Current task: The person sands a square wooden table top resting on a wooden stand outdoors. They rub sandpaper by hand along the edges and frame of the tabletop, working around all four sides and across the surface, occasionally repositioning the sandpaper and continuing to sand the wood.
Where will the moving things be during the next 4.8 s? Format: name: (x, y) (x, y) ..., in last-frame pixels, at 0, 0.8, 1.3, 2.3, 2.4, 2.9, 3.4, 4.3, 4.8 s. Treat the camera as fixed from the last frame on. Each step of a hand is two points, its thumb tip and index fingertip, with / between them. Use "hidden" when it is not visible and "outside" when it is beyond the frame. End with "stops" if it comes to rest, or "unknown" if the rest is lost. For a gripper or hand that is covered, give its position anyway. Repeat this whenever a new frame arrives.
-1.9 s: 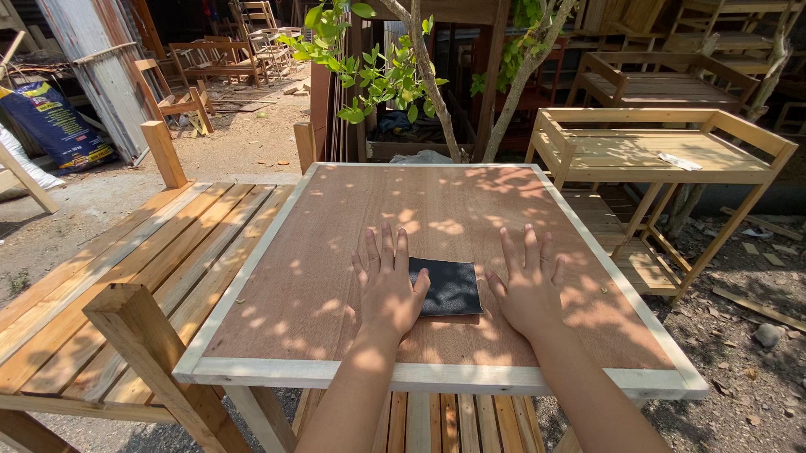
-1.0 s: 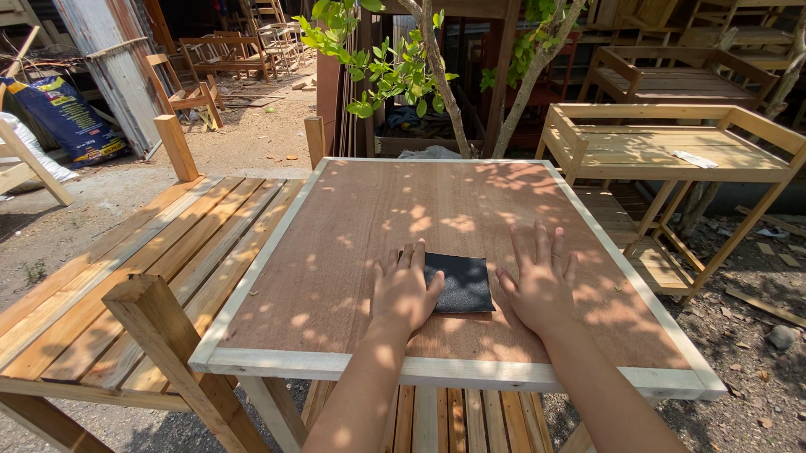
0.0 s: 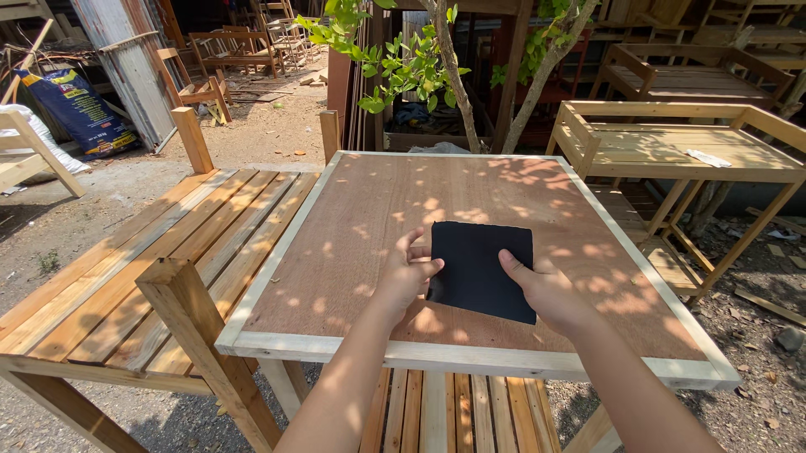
sandpaper sheet, black with yellow backing: (481, 271) (473, 323) (535, 330) (550, 327) (511, 337) (625, 338) (683, 352) (552, 346) (662, 343)
left hand: (440, 263)/(419, 233) (417, 289)/(406, 265) (452, 320)/(456, 289) (437, 356)/(432, 300) (437, 356)/(434, 302) (437, 353)/(440, 301) (430, 339)/(448, 296) (419, 337)/(440, 289) (421, 339)/(440, 292)
right hand: (506, 256)/(509, 270) (500, 358)/(455, 313) (542, 365)/(519, 315) (534, 358)/(534, 307) (499, 359)/(490, 311) (591, 355)/(600, 309) (647, 363)/(661, 316) (521, 368)/(517, 321) (627, 356)/(643, 312)

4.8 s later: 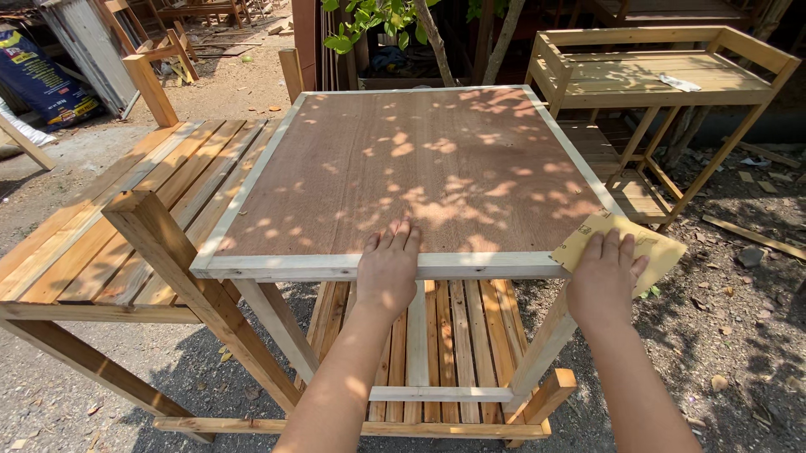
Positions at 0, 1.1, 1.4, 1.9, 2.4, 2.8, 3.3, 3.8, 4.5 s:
sandpaper sheet, black with yellow backing: (617, 255) (610, 255) (516, 264) (630, 258) (630, 256) (500, 266) (500, 266) (597, 260) (554, 276)
right hand: (586, 270)/(602, 230) (593, 273)/(598, 230) (493, 283)/(495, 243) (586, 277)/(611, 229) (594, 285)/(618, 229) (479, 294)/(469, 247) (479, 290)/(478, 242) (562, 274)/(573, 230) (522, 296)/(527, 251)

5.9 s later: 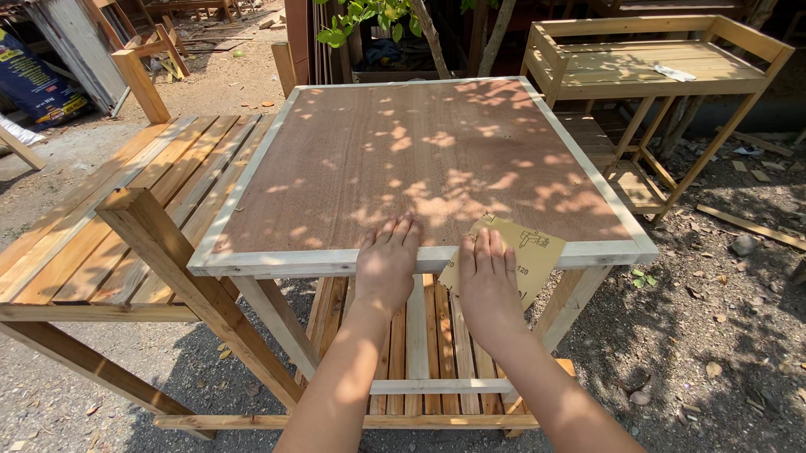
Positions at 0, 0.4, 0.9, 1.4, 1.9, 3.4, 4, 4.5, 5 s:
sandpaper sheet, black with yellow backing: (502, 262) (577, 256) (651, 255) (584, 249) (513, 267) (624, 244) (620, 264) (612, 257) (621, 257)
left hand: (396, 260)/(416, 221) (399, 256)/(420, 217) (398, 259)/(415, 219) (393, 256)/(414, 221) (395, 264)/(408, 219) (481, 260)/(496, 220) (478, 256)/(496, 218) (479, 251)/(497, 219) (479, 260)/(495, 219)
right hand: (483, 288)/(476, 240) (541, 274)/(554, 228) (608, 263)/(631, 221) (558, 269)/(558, 226) (494, 291)/(492, 246) (612, 268)/(613, 226) (633, 294)/(629, 241) (647, 298)/(626, 237) (629, 287)/(614, 233)

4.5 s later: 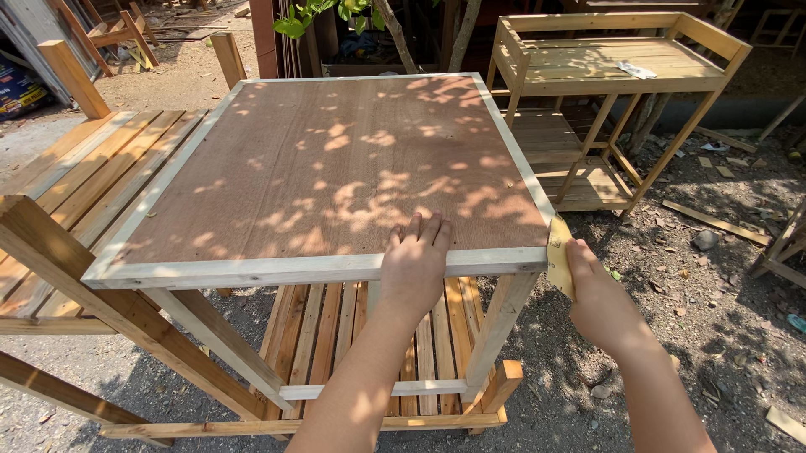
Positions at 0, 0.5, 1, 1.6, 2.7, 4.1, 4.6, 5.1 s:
sandpaper sheet, black with yellow backing: (562, 258) (570, 258) (557, 246) (574, 263) (565, 249) (524, 265) (565, 261) (607, 250)
left hand: (429, 253)/(447, 220) (428, 263)/(444, 221) (430, 257)/(447, 221) (428, 265)/(444, 222) (429, 266)/(447, 223) (437, 274)/(449, 220) (369, 277)/(385, 222) (374, 264)/(390, 221)
right hand: (594, 299)/(575, 238) (577, 288)/(565, 233) (590, 288)/(564, 232) (589, 292)/(561, 238) (584, 283)/(562, 231) (491, 281)/(496, 235) (521, 272)/(542, 221) (565, 268)/(591, 215)

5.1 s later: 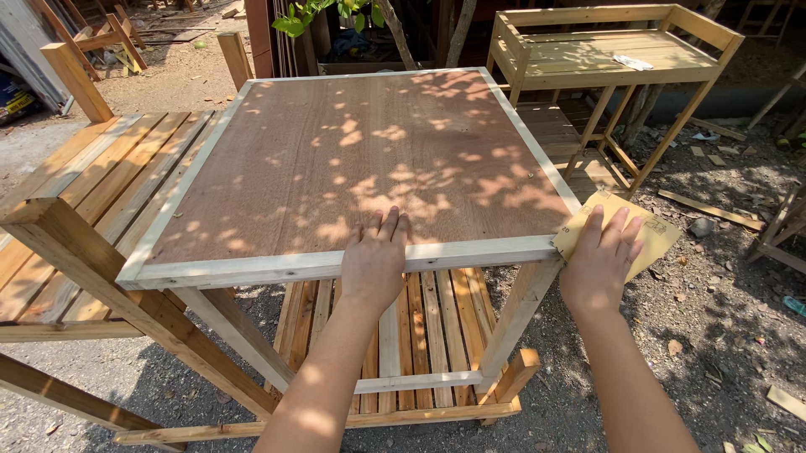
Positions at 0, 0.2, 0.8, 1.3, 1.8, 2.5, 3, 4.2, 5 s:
sandpaper sheet, black with yellow backing: (616, 237) (538, 248) (557, 242) (601, 234) (561, 240) (595, 244) (502, 257) (477, 256) (569, 229)
right hand: (575, 256)/(599, 203) (501, 266)/(511, 218) (522, 263)/(536, 216) (571, 253)/(587, 206) (536, 259)/(537, 215) (573, 261)/(584, 220) (487, 281)/(486, 241) (473, 282)/(462, 237) (568, 257)/(563, 208)

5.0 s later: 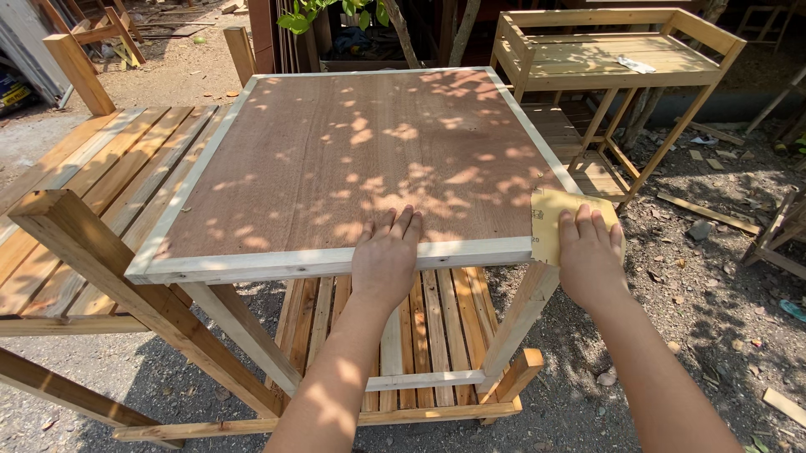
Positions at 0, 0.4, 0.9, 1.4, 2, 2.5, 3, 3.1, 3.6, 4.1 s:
sandpaper sheet, black with yellow backing: (574, 230) (475, 251) (563, 243) (579, 244) (563, 261) (528, 246) (495, 235) (495, 236) (485, 248) (480, 252)
right hand: (573, 258)/(568, 209) (470, 282)/(459, 236) (547, 270)/(547, 222) (553, 268)/(560, 222) (548, 283)/(554, 236) (510, 268)/(505, 224) (481, 261)/(470, 217) (482, 262)/(471, 217) (470, 272)/(458, 227) (467, 282)/(450, 234)

